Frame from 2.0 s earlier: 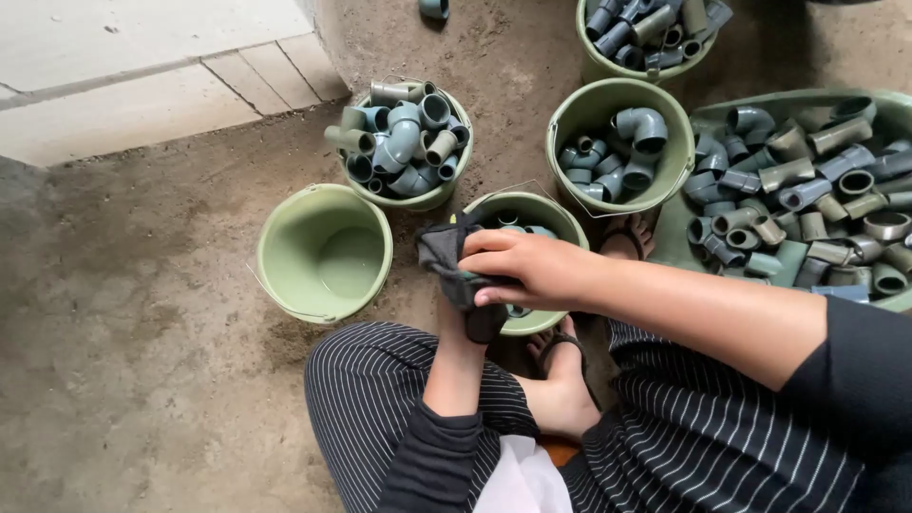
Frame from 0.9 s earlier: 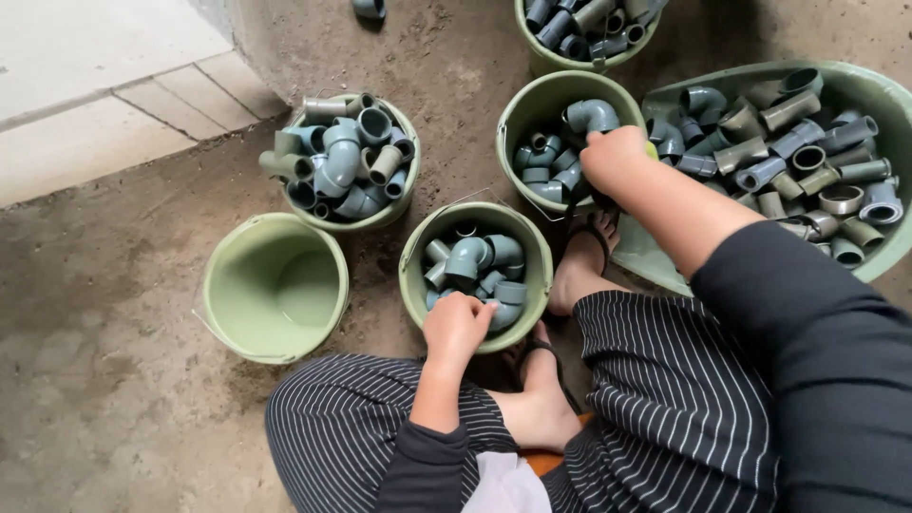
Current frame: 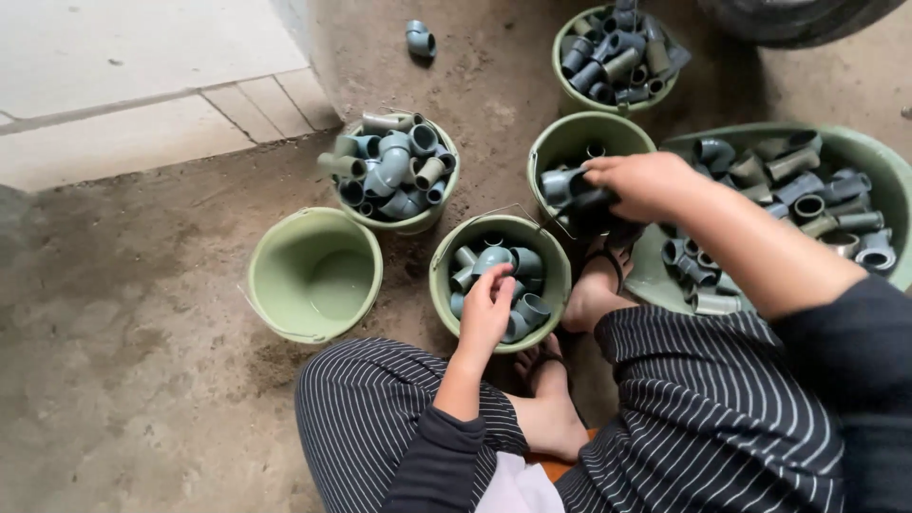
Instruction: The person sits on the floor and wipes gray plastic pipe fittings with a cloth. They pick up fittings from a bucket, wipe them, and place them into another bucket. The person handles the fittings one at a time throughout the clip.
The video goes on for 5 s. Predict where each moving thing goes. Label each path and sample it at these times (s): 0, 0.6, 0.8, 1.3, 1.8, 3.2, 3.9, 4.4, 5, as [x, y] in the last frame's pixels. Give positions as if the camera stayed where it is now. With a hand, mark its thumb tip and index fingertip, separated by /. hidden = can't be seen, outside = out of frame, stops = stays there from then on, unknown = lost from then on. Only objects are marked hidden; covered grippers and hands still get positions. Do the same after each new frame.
gray and lime-green cloth: [598, 214] [525, 303] [480, 298] [463, 277] [465, 282] [479, 253] [549, 283] [460, 289] [479, 302]
gray plastic elbow fitting: [567, 185] [436, 285] [431, 283] [451, 289] [447, 296] [459, 264] [510, 286] [458, 299] [459, 284]
left hand: [512, 281]/[512, 267] [450, 279]/[424, 253] [468, 280]/[431, 254] [488, 283]/[483, 262] [429, 294]/[452, 259] [451, 274]/[471, 266] [520, 301]/[510, 266] [448, 270]/[462, 257] [446, 279]/[440, 268]
right hand: [620, 209]/[594, 182] [535, 362]/[503, 288] [520, 282]/[505, 287] [457, 297]/[474, 232] [444, 294]/[479, 265] [468, 265]/[473, 218] [498, 235]/[516, 249] [479, 328]/[460, 290] [497, 297]/[466, 267]

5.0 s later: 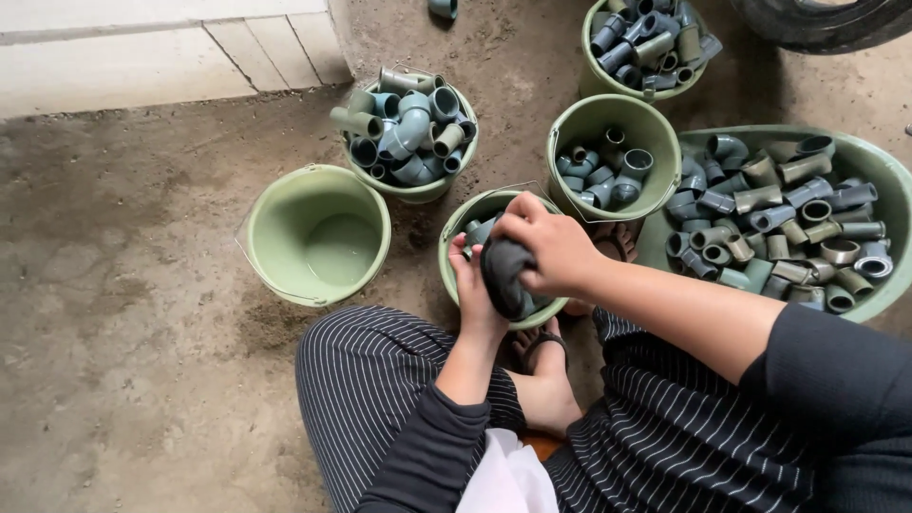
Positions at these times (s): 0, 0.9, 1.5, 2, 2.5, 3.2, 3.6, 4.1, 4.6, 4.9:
gray and lime-green cloth: [506, 274] [542, 181] [483, 263] [496, 256] [562, 266] [562, 281] [551, 264] [524, 244] [517, 246] [518, 249]
gray plastic elbow fitting: [487, 254] [460, 238] [499, 283] [505, 274] [535, 269] [508, 257] [539, 258] [508, 277] [496, 285] [494, 270]
left hand: [467, 249]/[460, 237] [426, 237]/[457, 215] [475, 248]/[510, 244] [497, 265]/[534, 263] [555, 299]/[531, 253] [524, 278]/[482, 248] [550, 287]/[523, 263] [540, 297]/[491, 261] [456, 261]/[516, 289] [472, 244]/[533, 293]
right hand: [524, 271]/[496, 237] [540, 228]/[527, 208] [503, 281]/[508, 245] [517, 260]/[506, 225] [517, 211]/[529, 242] [514, 207]/[510, 218] [523, 212]/[531, 227] [505, 226]/[533, 249] [518, 294]/[543, 265] [528, 284]/[548, 258]

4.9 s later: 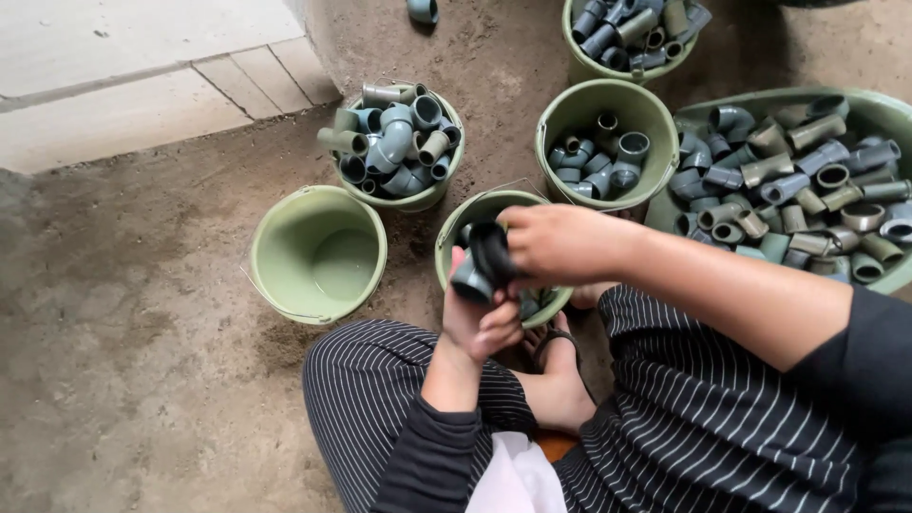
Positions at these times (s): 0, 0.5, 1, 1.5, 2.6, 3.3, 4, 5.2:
gray and lime-green cloth: [494, 254] [503, 221] [505, 277] [506, 255] [482, 229] [542, 313] [530, 231] [646, 148]
gray plastic elbow fitting: [475, 276] [474, 251] [483, 276] [483, 261] [455, 247] [514, 280] [494, 252] [479, 228]
left hand: [452, 252]/[513, 296] [464, 256]/[454, 232] [513, 277]/[494, 242] [487, 261]/[496, 242] [482, 262]/[437, 222] [548, 301]/[526, 250] [494, 277]/[507, 239] [550, 278]/[534, 236]
right hand: [507, 288]/[526, 260] [495, 249]/[511, 220] [512, 293]/[537, 282] [467, 286]/[491, 287] [494, 280]/[512, 255] [506, 224]/[504, 266] [524, 206]/[546, 221] [619, 178]/[615, 180]

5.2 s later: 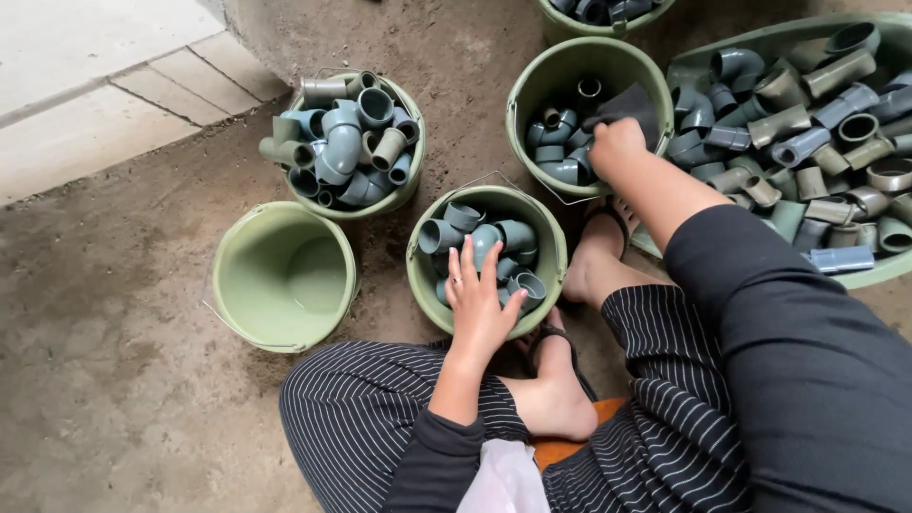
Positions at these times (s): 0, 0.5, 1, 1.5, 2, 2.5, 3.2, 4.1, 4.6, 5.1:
gray and lime-green cloth: [630, 114] [626, 121] [478, 344] [443, 308] [429, 314] [496, 355] [478, 239] [435, 374] [512, 353] [471, 334]
gray plastic elbow fitting: [610, 123] [603, 121] [451, 361] [420, 345] [432, 342] [451, 357] [435, 357] [462, 293] [458, 333] [459, 326]
left hand: [522, 291]/[500, 246] [511, 290]/[488, 253] [446, 286]/[467, 266] [386, 291]/[449, 288] [396, 306]/[447, 283] [504, 359]/[439, 323] [488, 360]/[424, 320] [468, 291]/[457, 254] [490, 317]/[493, 309] [468, 285]/[484, 280]
right hand: [601, 153]/[598, 153] [625, 126]/[602, 102] [510, 369]/[460, 364] [452, 343]/[391, 316] [429, 332]/[423, 296] [430, 317]/[474, 314] [497, 183]/[468, 202] outside [464, 284]/[466, 284] [470, 305]/[446, 271]

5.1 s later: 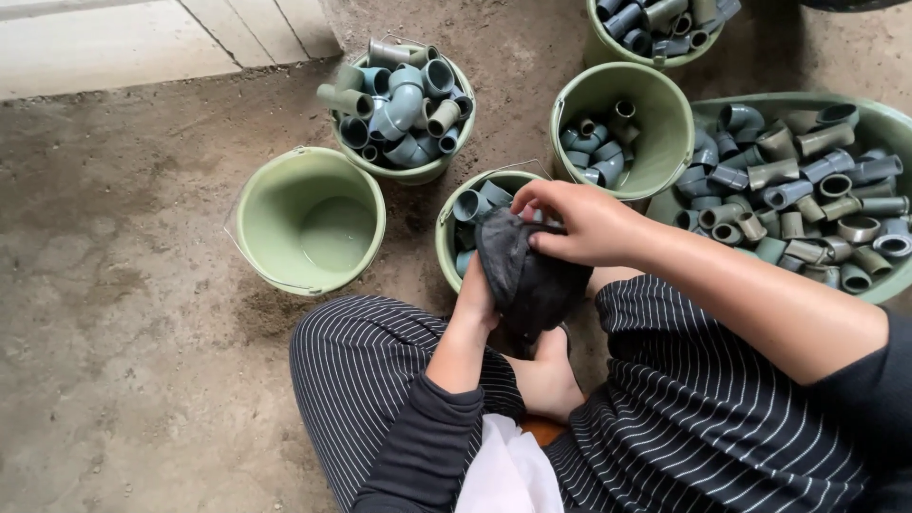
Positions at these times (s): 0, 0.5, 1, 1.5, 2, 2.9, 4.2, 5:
gray and lime-green cloth: [527, 271] [533, 301] [504, 224] [490, 246] [513, 264] [543, 257] [497, 234] [507, 262]
gray plastic elbow fitting: [510, 268] [509, 278] [504, 245] [495, 259] [502, 216] [506, 237] [490, 257] [496, 264]
left hand: [515, 239]/[527, 240] [526, 256]/[535, 228] [465, 226]/[508, 214] [472, 250]/[488, 233] [433, 302]/[494, 296] [517, 270]/[489, 216] [454, 222]/[498, 214] [467, 240]/[478, 218]
right hand: [532, 243]/[514, 210] [528, 295]/[545, 281] [512, 248]/[523, 224] [509, 272]/[526, 240] [518, 232]/[519, 219] [536, 274]/[512, 258] [507, 277]/[470, 236] [482, 259]/[485, 203]

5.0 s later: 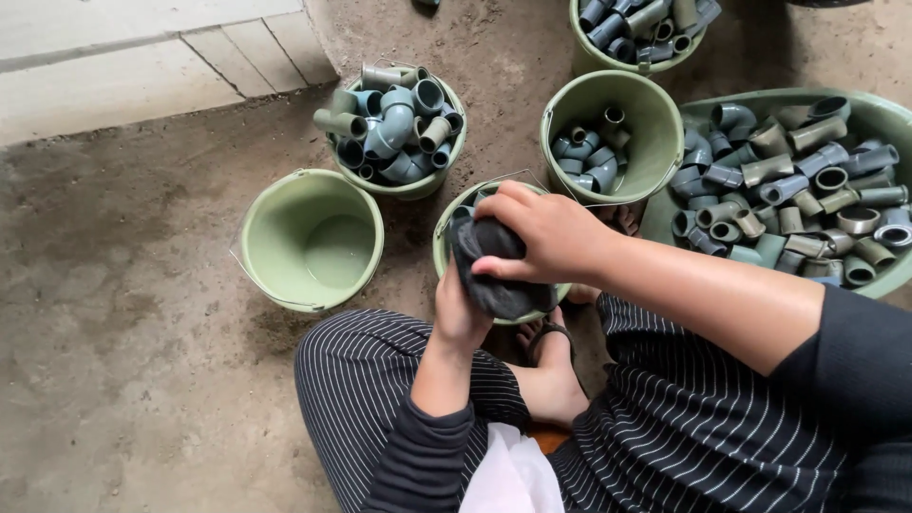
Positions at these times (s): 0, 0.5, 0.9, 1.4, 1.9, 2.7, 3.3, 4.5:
gray and lime-green cloth: [499, 271] [530, 242] [523, 254] [539, 269] [550, 263] [487, 277] [536, 251] [738, 128]
gray plastic elbow fitting: [492, 274] [506, 268] [480, 242] [485, 239] [509, 271] [490, 283] [517, 259] [495, 262]
left hand: [462, 251]/[472, 229] [479, 240]/[515, 241] [467, 254]/[468, 219] [505, 267]/[449, 230] [511, 270]/[504, 230] [467, 238]/[496, 245] [542, 273]/[511, 229] [506, 256]/[468, 247]
right hand: [474, 269]/[475, 215] [521, 200]/[525, 200] [500, 218]/[486, 194] [513, 258]/[487, 214] [510, 240]/[500, 233] [494, 307]/[461, 240] [518, 200]/[537, 231] [806, 119]/[709, 98]

